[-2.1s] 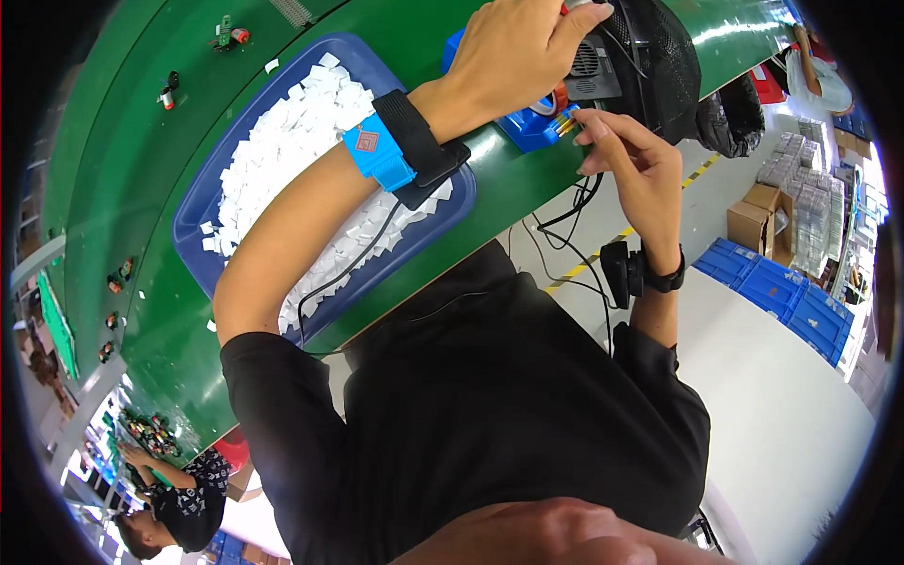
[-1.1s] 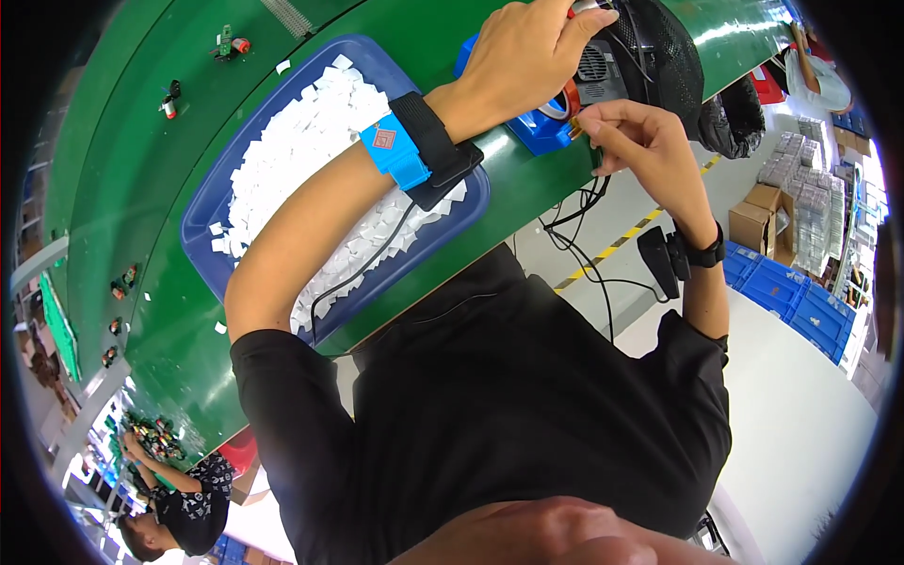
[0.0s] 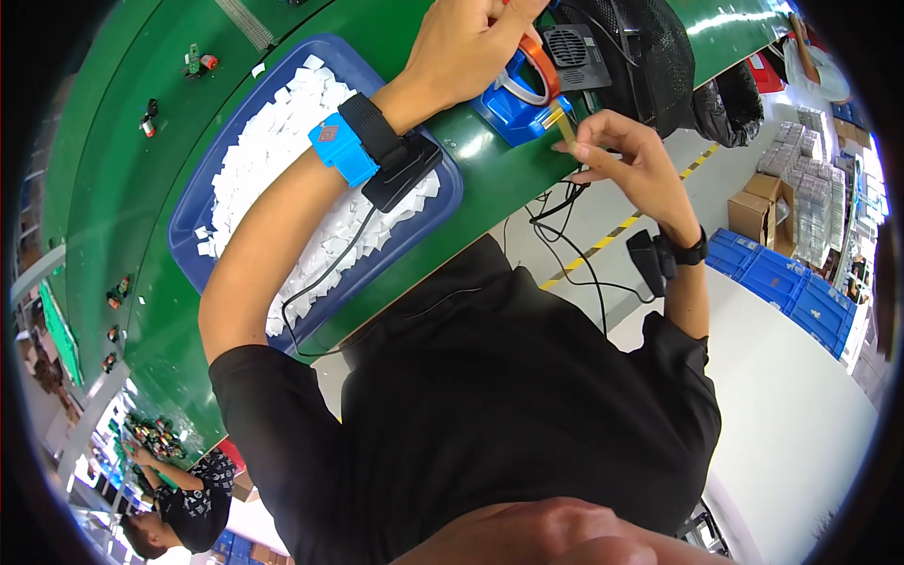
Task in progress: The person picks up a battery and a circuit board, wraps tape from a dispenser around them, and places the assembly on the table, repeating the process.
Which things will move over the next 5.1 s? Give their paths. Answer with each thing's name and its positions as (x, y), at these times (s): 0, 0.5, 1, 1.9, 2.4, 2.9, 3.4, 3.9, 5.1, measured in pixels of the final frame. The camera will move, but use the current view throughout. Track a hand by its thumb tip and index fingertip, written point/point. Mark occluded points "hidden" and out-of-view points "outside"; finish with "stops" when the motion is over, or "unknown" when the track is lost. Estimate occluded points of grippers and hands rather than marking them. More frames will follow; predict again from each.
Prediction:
battery and circuit board assembly: hidden (507, 6) (509, 8) (330, 107) (282, 196) (309, 197) (297, 198) (286, 210) (278, 230)
strip of amber tape: (566, 130) (554, 131) (546, 141) (453, 138) (299, 195) (332, 197) (312, 212) (307, 199) (295, 223)
left hand: outside/(536, 10) (544, 8)/(529, 19) (542, 11)/(523, 25) (347, 131)/(331, 86) (297, 208)/(264, 187) (294, 212)/(278, 196) (281, 210)/(268, 193) (306, 219)/(276, 195) (294, 242)/(256, 209)
right hand: (574, 148)/(571, 147) (566, 135)/(555, 139) (551, 134)/(542, 139) (461, 168)/(447, 169) (311, 206)/(312, 228) (335, 194)/(346, 215) (319, 219)/(316, 233) (306, 236)/(334, 160) (292, 271)/(328, 185)

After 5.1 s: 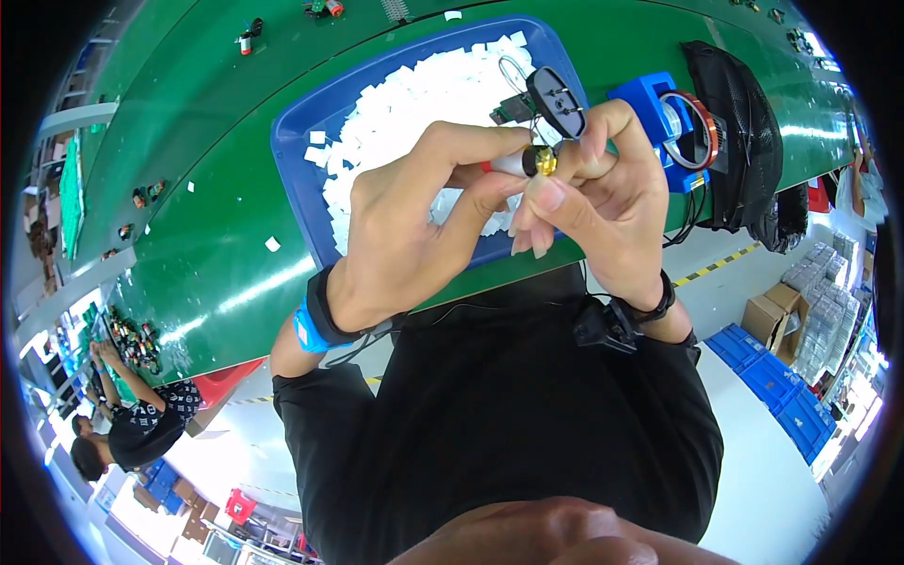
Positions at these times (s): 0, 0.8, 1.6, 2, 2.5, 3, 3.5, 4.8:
battery and circuit board assembly: (520, 158) (405, 91) (261, 54) (303, 63) (281, 59) (284, 71) (217, 79) (196, 133)
battery and circuit board assembly: (250, 37) (250, 37) (250, 37) (250, 37) (250, 37) (250, 37) (250, 37) (305, 41)
left hand: (508, 179)/(513, 127) (406, 114)/(375, 69) (264, 72)/(274, 36) (338, 90)/(337, 47) (295, 87)/(279, 34) (320, 84)/(286, 44) (216, 75)/(227, 74) (311, 106)/(325, 61)
right hand: (535, 200)/(589, 147) (445, 108)/(432, 66) (324, 47)/(298, 2) (379, 58)/(339, 39) (347, 79)/(337, 42) (322, 59)/(316, 49) (348, 91)/(339, 40) (397, 51)/(374, 37)

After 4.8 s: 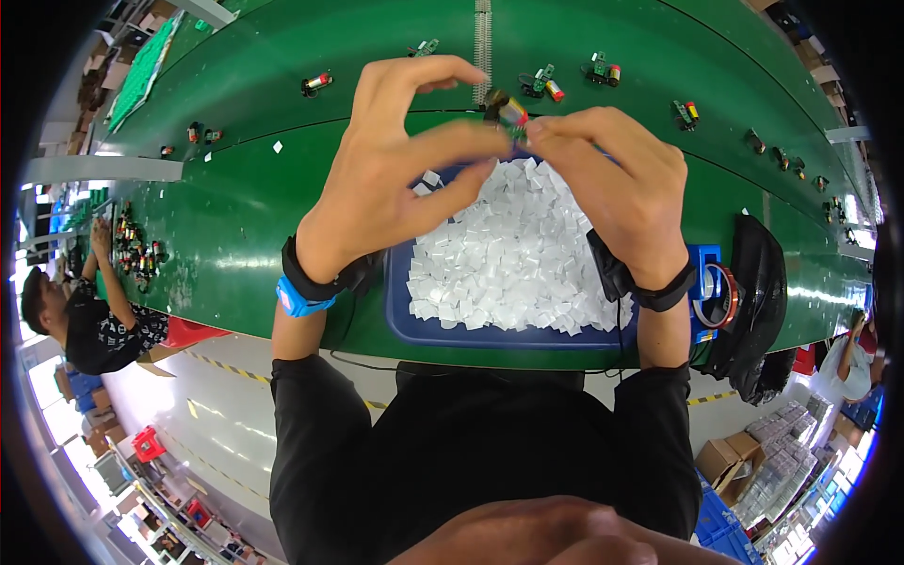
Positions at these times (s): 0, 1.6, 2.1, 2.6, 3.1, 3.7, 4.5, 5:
battery and circuit board assembly: (508, 113) (515, 166) (489, 139) (504, 143) (510, 118) (514, 122) (512, 113) (422, 96)
left hand: (463, 157)/(504, 133) (527, 163)/(524, 153) (489, 135)/(515, 109) (504, 170)/(514, 129) (490, 145)/(499, 92) (500, 145)/(503, 97) (485, 111)/(493, 138) (350, 65)/(334, 54)
right hand: (550, 153)/(544, 135) (566, 183)/(561, 154) (538, 164)/(535, 141) (545, 153)/(544, 135) (546, 157)/(562, 119) (523, 150)/(526, 130) (520, 155)/(519, 145) (516, 176)/(526, 161)

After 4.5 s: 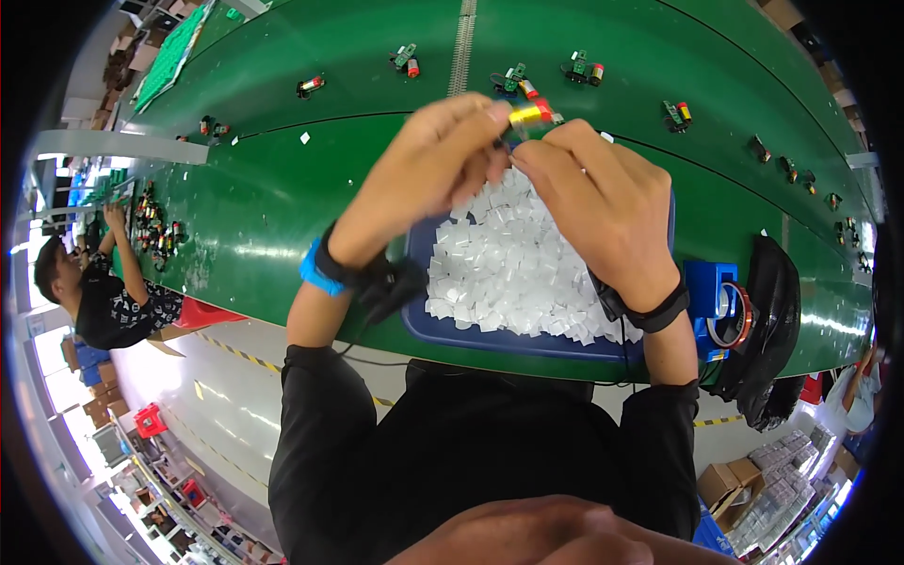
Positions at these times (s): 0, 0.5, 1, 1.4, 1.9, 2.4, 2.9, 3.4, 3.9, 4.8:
battery and circuit board assembly: (527, 116) (420, 98) (317, 97) stops
battery and circuit board assembly: (407, 61) (407, 61) (509, 127) (531, 140) (512, 143) (530, 162) (556, 166) (543, 204) (523, 199) (535, 175)
left hand: (503, 112)/(511, 139) (375, 58)/(360, 46) (497, 135)/(486, 103) (513, 169)/(520, 146) (497, 176)/(502, 133) (502, 189)/(515, 142) (520, 185)/(518, 156) (519, 181)/(527, 182) (512, 167)/(521, 183) (514, 155)/(520, 166)
right hand: (537, 158)/(535, 148) (531, 180)/(542, 165) (548, 150)/(559, 132) (564, 168)/(565, 158) (561, 182)/(568, 176) (563, 161)/(563, 104) (569, 175)/(561, 136) (558, 204)/(553, 175) (550, 218)/(555, 192) (559, 193)/(572, 179)

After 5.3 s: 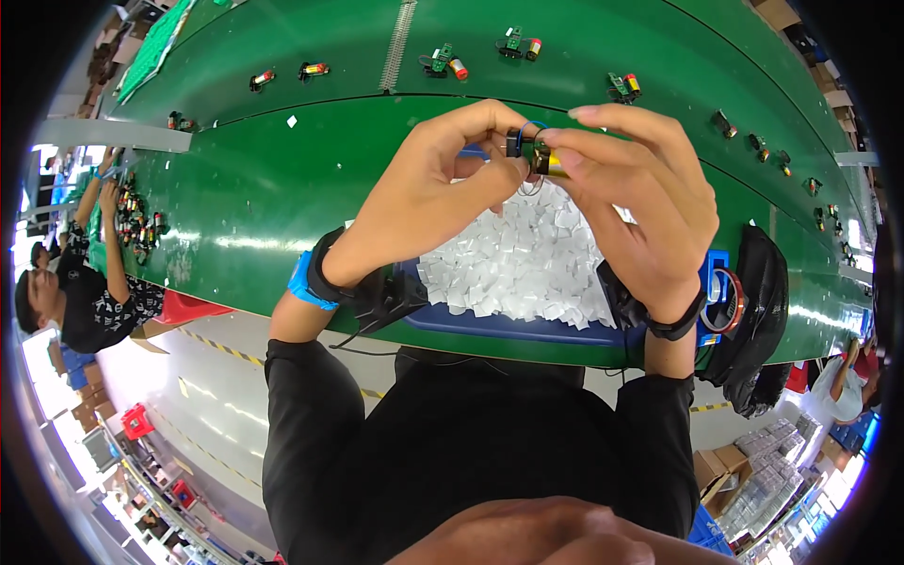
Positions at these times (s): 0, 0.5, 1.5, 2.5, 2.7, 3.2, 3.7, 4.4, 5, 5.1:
battery and circuit board assembly: (537, 154) (553, 134) (409, 33) (383, 59) stops
battery and circuit board assembly: (444, 64) (444, 64) (444, 64) (542, 123) (549, 130) (542, 122) (554, 144) (575, 161) (588, 164) (584, 153)
left hand: (521, 171)/(539, 147) (539, 175)/(537, 117) (407, 37)/(412, 38) (508, 115)/(518, 95) (510, 126)/(528, 103) (527, 140)/(521, 133) (528, 147)/(527, 140) (536, 188)/(540, 139) (550, 174)/(562, 128) (548, 152)/(560, 116)
right hand: (566, 166)/(581, 161) (581, 157)/(606, 143) (531, 161)/(538, 133) (563, 139)/(568, 120) (559, 146)/(562, 129) (568, 163)/(574, 156) (597, 121)/(595, 103) (586, 174)/(575, 136) (593, 193)/(595, 151) (585, 182)/(589, 139)

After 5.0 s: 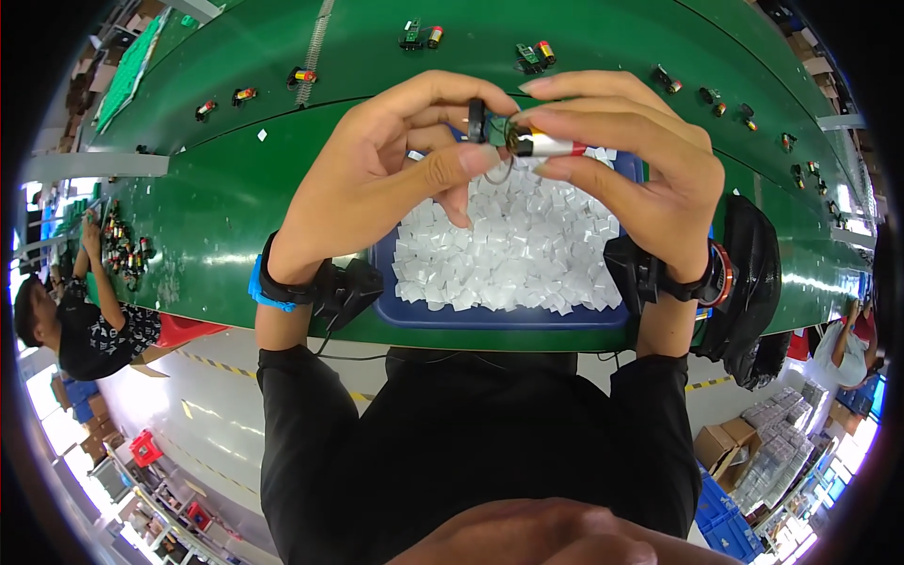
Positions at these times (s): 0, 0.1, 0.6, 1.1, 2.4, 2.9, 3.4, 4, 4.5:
battery and circuit board assembly: (520, 138) (516, 129) (496, 124) (494, 127) (495, 116) hidden hidden (344, 46) (344, 46)
battery and circuit board assembly: (421, 35) (421, 35) (421, 35) (421, 35) (421, 35) (421, 35) (387, 41) (494, 120) (491, 103)
left hand: (494, 157)/(506, 108) (489, 135)/(502, 97) (475, 116)/(491, 96) (490, 155)/(500, 109) (486, 136)/(488, 87) (354, 51)/(352, 66) (377, 46)/(353, 37) (478, 125)/(467, 110) (433, 80)/(440, 70)
right hand: (546, 171)/(538, 127) (538, 161)/(533, 115) (527, 145)/(530, 124) (533, 135)/(528, 114) (518, 140)/(504, 111) (527, 139)/(551, 122) (529, 151)/(546, 130) (535, 134)/(525, 113) (546, 139)/(537, 123)

